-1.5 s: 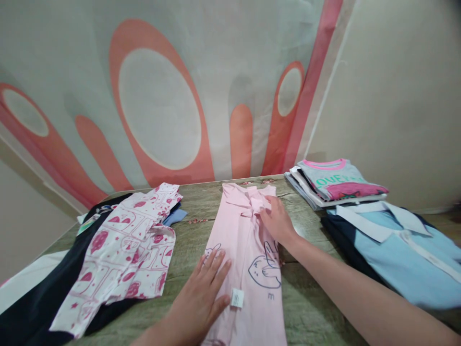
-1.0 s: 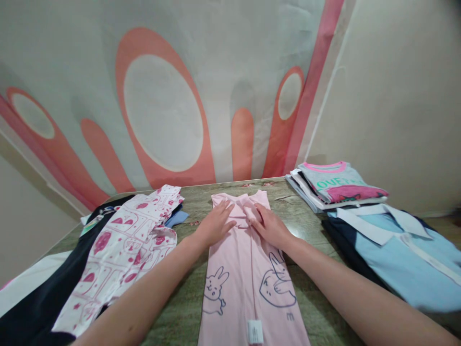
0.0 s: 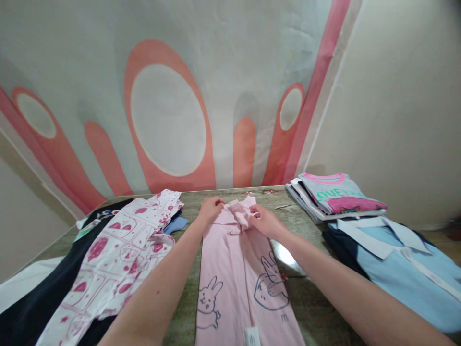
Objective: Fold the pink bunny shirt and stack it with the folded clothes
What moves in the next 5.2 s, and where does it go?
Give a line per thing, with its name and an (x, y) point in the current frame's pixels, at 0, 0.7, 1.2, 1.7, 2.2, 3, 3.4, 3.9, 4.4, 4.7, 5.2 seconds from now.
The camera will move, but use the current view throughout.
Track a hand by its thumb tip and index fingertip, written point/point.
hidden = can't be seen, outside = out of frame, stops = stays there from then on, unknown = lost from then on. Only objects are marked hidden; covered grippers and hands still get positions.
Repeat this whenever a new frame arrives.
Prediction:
left hand: (222, 207)/(226, 206) (229, 210)/(233, 214) (224, 214)/(226, 208) (227, 212)/(222, 204) (239, 228)/(244, 199) unknown
right hand: (249, 218)/(249, 211) (241, 210)/(239, 217) (242, 220)/(235, 217) (244, 218)/(236, 216) (248, 200)/(245, 205) unknown

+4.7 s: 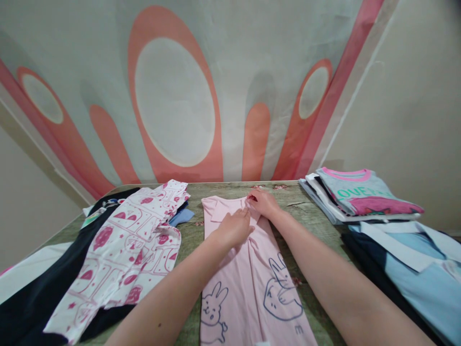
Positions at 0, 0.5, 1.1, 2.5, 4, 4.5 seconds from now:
left hand: (254, 228)/(253, 215) (250, 221)/(249, 205) (255, 222)/(247, 204) (244, 211)/(245, 211) (250, 231)/(247, 227) (245, 232)/(244, 230)

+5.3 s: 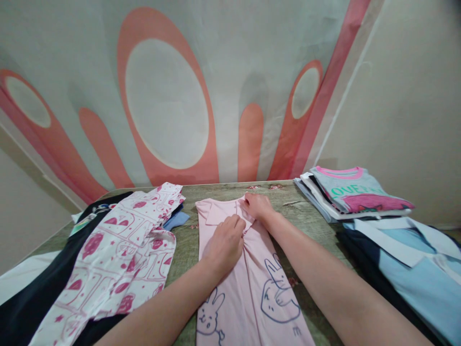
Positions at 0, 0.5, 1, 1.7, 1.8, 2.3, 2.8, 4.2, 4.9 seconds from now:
pink bunny shirt: (241, 268) (240, 267) (240, 256) (240, 269) stops
left hand: (239, 237)/(245, 235) (232, 230)/(239, 233) (278, 292)/(271, 290) (239, 232)/(243, 226) (249, 242)/(249, 225) (232, 230)/(236, 216) (225, 220)/(223, 205) (215, 208)/(218, 206) (214, 205)/(218, 202)
right hand: (241, 201)/(247, 202) (243, 200)/(247, 201) (244, 200)/(248, 202) (245, 203)/(252, 205) (244, 203)/(251, 205) (244, 196)/(244, 199) (240, 207)/(235, 207) (246, 202)/(241, 203) (240, 203)/(239, 201)

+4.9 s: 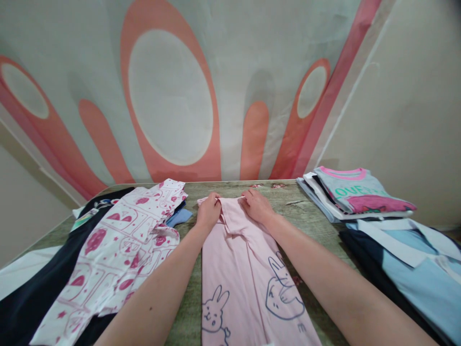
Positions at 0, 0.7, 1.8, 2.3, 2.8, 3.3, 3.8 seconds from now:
right hand: (244, 201)/(242, 199) (240, 235)/(241, 236) (244, 234)/(242, 237) (245, 238)/(239, 238) (244, 239)/(235, 240) (241, 241)/(231, 240) (235, 239)/(232, 240)

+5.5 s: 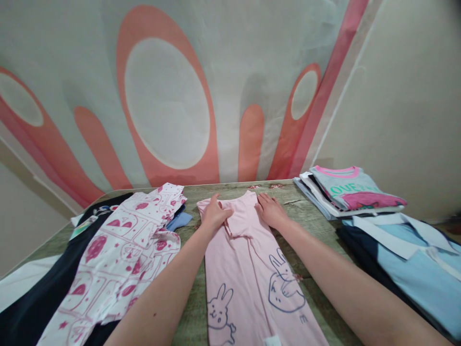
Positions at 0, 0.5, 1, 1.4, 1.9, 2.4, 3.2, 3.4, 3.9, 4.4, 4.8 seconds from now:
right hand: (257, 205)/(257, 197) (247, 210)/(241, 206) (254, 202)/(249, 204) (241, 201)/(246, 207) (243, 201)/(243, 203) (242, 204)/(247, 209) (240, 217)/(242, 218) (243, 218)/(251, 222) (247, 203)/(242, 203) (251, 201)/(242, 194) (250, 202)/(248, 201)

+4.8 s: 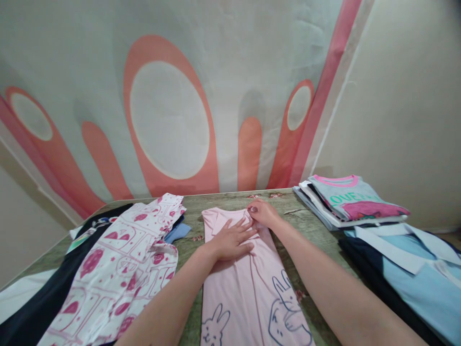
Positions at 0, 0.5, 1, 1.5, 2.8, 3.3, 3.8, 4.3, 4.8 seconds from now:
pink bunny shirt: (244, 282) (243, 281) (244, 275) (246, 271) (251, 306) (248, 311) (249, 315) (252, 286) (251, 265)
left hand: (255, 248)/(259, 232) (255, 249)/(259, 229) (257, 245)/(261, 229) (246, 254)/(245, 229) unknown
right hand: (251, 212)/(248, 210) (249, 209)/(244, 209) (253, 206)/(244, 200) (247, 214)/(244, 203) outside outside outside (263, 267)/(257, 243) (258, 246)/(253, 231)

